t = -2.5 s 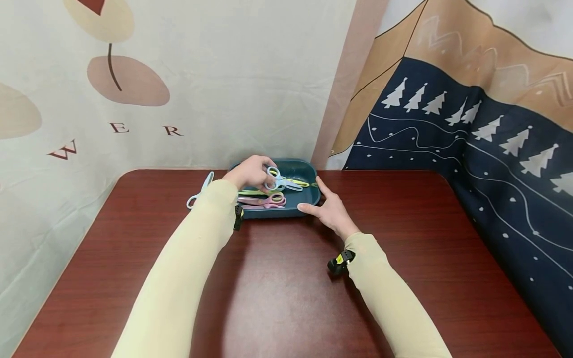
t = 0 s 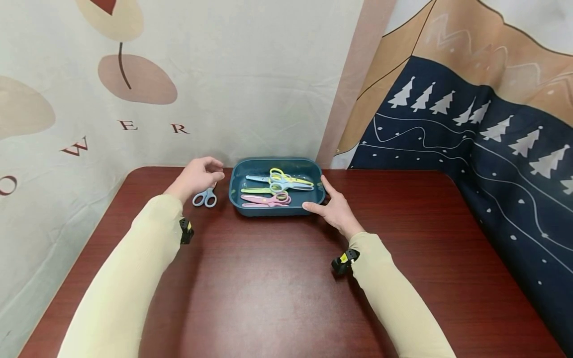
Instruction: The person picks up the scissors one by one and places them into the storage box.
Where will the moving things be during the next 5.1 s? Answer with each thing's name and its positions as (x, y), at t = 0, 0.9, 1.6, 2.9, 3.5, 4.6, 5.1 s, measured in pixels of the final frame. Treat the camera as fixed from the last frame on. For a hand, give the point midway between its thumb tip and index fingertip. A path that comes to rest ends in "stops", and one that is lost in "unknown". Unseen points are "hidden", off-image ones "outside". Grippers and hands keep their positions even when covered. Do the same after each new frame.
left hand: (214, 170) (199, 185) (199, 191) (199, 199) (199, 198) (198, 187) (194, 178)

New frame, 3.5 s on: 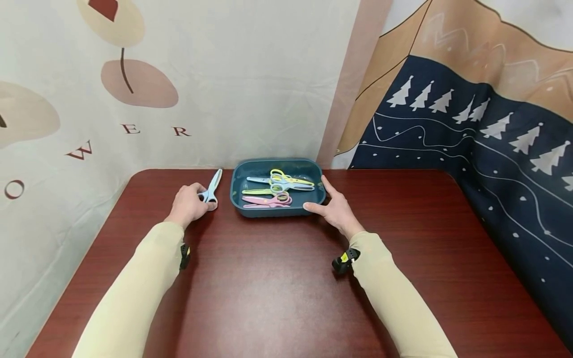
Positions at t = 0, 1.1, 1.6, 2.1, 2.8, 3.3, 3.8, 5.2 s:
light blue scissors: (210, 191) (212, 188) (210, 183) (205, 174) (206, 163) (214, 161) (226, 159) (256, 163)
left hand: (201, 200) (200, 189) (196, 180) (191, 172) (191, 161) (199, 157) (211, 156) (242, 158)

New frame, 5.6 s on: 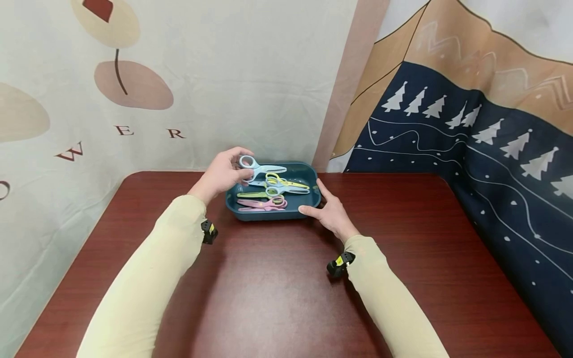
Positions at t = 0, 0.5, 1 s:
light blue scissors: (260, 169) (268, 174) (274, 179)
left hand: (246, 165) (256, 169) (261, 174)

